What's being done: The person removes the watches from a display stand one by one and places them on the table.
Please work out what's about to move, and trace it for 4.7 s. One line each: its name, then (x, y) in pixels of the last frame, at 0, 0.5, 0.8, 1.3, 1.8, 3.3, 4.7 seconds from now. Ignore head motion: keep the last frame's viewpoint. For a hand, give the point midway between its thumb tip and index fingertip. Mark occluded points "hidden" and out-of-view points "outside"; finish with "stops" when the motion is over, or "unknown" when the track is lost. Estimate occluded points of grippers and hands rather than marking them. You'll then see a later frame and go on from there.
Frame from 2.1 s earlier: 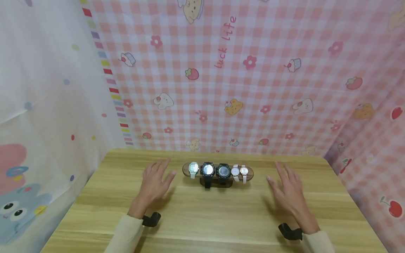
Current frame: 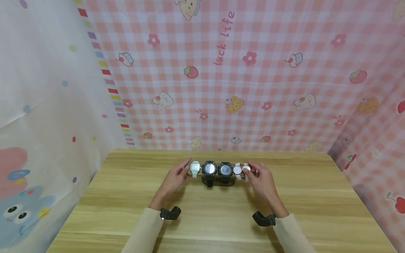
small rose-gold watch with cream strap: (246, 169) (246, 170) (247, 169) (250, 169) (253, 169) (268, 177) (258, 203)
right hand: (243, 164) (243, 164) (243, 164) (246, 163) (249, 164) (261, 172) (252, 197)

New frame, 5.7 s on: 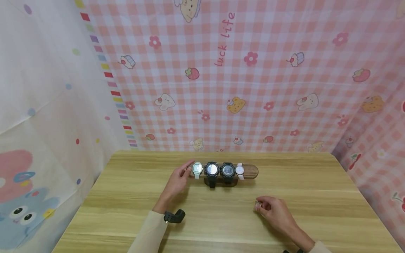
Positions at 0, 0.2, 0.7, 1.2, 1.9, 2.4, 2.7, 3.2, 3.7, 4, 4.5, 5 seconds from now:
right hand: (252, 200) (252, 200) (251, 201) (251, 186) (240, 169) (238, 166) (237, 166) (236, 165) (236, 165) (236, 165) (238, 166) (243, 166)

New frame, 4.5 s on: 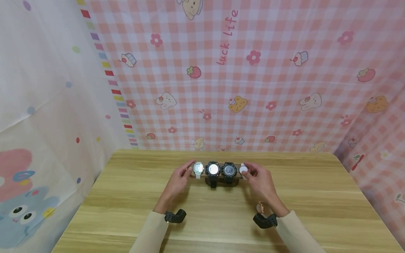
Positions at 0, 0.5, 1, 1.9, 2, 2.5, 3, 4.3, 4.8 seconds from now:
round white watch with pale pink strap: (244, 170) (248, 170) (252, 170) (262, 170) (263, 170) (265, 171) (260, 178) (244, 199) (242, 203)
right hand: (240, 166) (244, 166) (248, 166) (258, 165) (259, 165) (261, 167) (256, 173) (240, 194) (238, 198)

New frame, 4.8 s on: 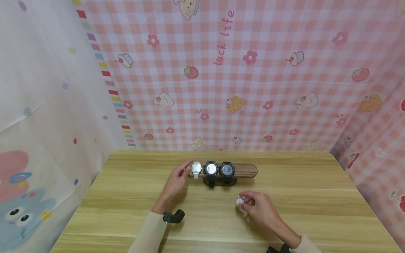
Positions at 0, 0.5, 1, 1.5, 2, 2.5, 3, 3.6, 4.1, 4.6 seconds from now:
round white watch with pale pink strap: (240, 202) (238, 206) (235, 209) (234, 210) (234, 210) (234, 211) (238, 212) stops
right hand: (236, 197) (234, 200) (231, 204) (229, 205) (228, 206) (228, 206) (231, 196) (233, 177) (230, 170) (226, 166)

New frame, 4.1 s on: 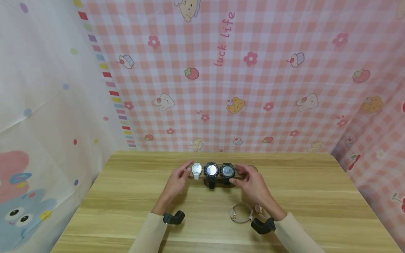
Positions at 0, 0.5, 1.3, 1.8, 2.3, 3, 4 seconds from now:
black digital sports watch: (227, 171) (228, 171) (227, 171) (227, 170) (231, 171) (238, 170) (247, 171)
right hand: (230, 171) (227, 167) (224, 167) (225, 167) (227, 167) (234, 167) (243, 167)

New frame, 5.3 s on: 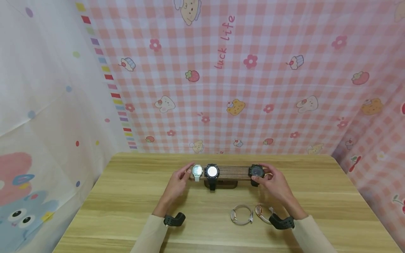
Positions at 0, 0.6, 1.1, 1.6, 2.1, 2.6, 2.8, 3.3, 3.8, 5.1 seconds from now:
black digital sports watch: (256, 172) (258, 173) (263, 171) (259, 170) (246, 176) (231, 188) (224, 194) (219, 201) (218, 205) (216, 211)
right hand: (252, 168) (253, 169) (257, 167) (253, 166) (240, 172) (226, 184) (219, 189) (214, 195) (213, 199) (209, 205)

